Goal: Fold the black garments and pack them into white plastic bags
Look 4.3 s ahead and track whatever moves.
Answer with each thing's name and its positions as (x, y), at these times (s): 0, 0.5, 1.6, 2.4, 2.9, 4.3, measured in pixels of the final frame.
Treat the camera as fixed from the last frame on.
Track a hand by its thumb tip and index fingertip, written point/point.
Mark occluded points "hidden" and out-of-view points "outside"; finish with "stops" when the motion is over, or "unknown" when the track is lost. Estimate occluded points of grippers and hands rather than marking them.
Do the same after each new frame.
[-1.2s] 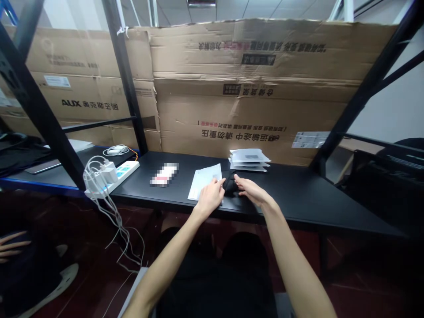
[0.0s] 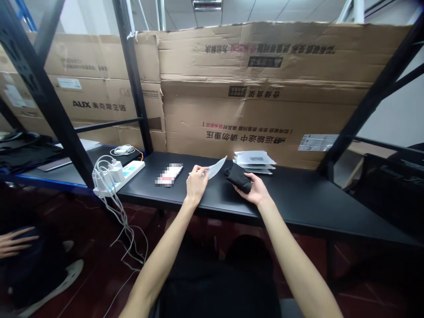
black garment: (237, 177) (229, 179) (226, 184) (220, 184) hidden (218, 185)
left hand: (206, 174)/(210, 170) (215, 180)/(218, 177) (217, 178)/(220, 176) (214, 178)/(218, 177) (216, 179)/(219, 178) (214, 185)/(223, 177)
right hand: (242, 174)/(240, 174) (231, 177)/(229, 173) (227, 176)/(229, 174) (221, 182)/(220, 174) unknown

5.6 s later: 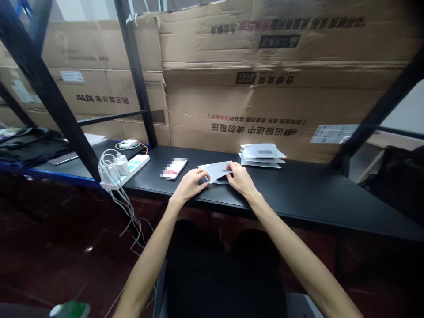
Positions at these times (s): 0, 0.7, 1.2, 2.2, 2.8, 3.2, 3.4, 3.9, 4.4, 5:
white plastic bag: (217, 171) (218, 171) (223, 170) (225, 174) (235, 157) (266, 140) (265, 146) stops
left hand: (207, 182)/(211, 181) (206, 182)/(207, 182) (207, 180)/(207, 183) (207, 181)/(207, 183) (206, 175)/(210, 169) (206, 177)/(213, 173) (206, 178)/(212, 174) (207, 179)/(211, 174) stops
right hand: (228, 174)/(226, 173) (218, 179)/(215, 172) (210, 180)/(210, 181) (242, 179)/(239, 174) (249, 165)/(239, 152) (271, 146)/(263, 132) (264, 151)/(261, 142) (253, 145)/(254, 144) (251, 147)/(255, 143) (246, 187)/(249, 180)

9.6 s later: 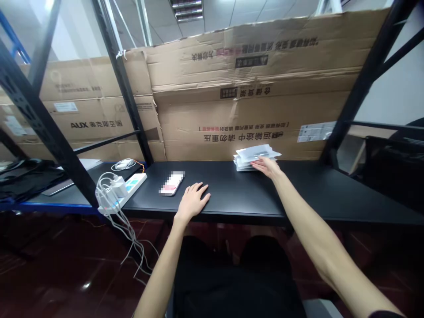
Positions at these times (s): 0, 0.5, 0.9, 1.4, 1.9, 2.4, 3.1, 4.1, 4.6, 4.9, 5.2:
white plastic bag: (256, 153) (257, 156) (241, 180) (231, 189) (226, 189) (215, 187) (216, 187) (219, 187) (221, 186) stops
left hand: (209, 194)/(208, 186) (209, 194)/(208, 186) (209, 194)/(208, 186) (205, 191)/(206, 184) (204, 190)/(208, 183) (229, 201)/(231, 196) (230, 203)/(231, 203) (222, 196)/(221, 197) (211, 191)/(211, 191) (207, 190)/(208, 189) (204, 189)/(204, 189)
right hand: (258, 157)/(255, 158) (254, 156)/(254, 157) (239, 178)/(239, 184) (252, 185)/(257, 198) (247, 191)/(247, 191) (235, 201)/(230, 198) (233, 204)/(235, 206) (236, 201)/(238, 202) (238, 197)/(242, 198) (239, 196)/(242, 197) (239, 194)/(243, 196)

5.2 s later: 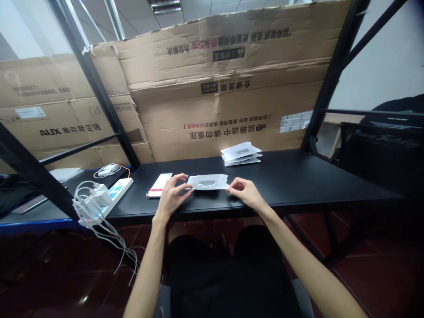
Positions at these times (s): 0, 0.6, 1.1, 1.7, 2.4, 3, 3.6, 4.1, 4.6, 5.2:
white plastic bag: (208, 182) (210, 181) (209, 181) (210, 183) (213, 187) (215, 187) (222, 185) (245, 180) (260, 177) (261, 178)
left hand: (192, 188)/(192, 188) (188, 187)/(187, 186) (185, 187)/(184, 186) (201, 190)/(207, 188) (202, 191)/(208, 189) (199, 190)/(204, 187) (200, 191)/(206, 186) (198, 190)/(202, 184) (207, 194)/(206, 181) (203, 189)/(205, 184)
right hand: (225, 189)/(231, 191) (229, 185)/(234, 188) (229, 185)/(234, 189) (225, 193)/(227, 194) (225, 188)/(225, 190) (227, 191)/(222, 186) (228, 191)/(221, 187) (245, 188)/(250, 191) (249, 184)/(248, 180) (225, 194)/(219, 189)

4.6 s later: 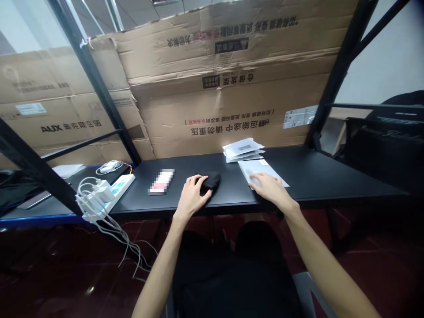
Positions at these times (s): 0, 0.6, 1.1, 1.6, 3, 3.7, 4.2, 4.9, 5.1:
black garment: (210, 182) (209, 182) (213, 182) (209, 180) (217, 175) (211, 175) stops
left hand: (209, 190)/(208, 177) (205, 185)/(206, 181) (211, 188)/(211, 176) (199, 182)/(199, 177) (202, 183)/(200, 173) (190, 181)/(189, 176) (190, 181)/(189, 179) (187, 173)/(191, 168) (184, 170)/(189, 166)
right hand: (252, 181)/(250, 177) (227, 191)/(221, 185) (215, 199)/(210, 190) (222, 192)/(218, 187) (229, 184)/(230, 180) (231, 183)/(234, 180) (231, 184)/(233, 180) (238, 166)/(236, 168) (241, 166)/(238, 165)

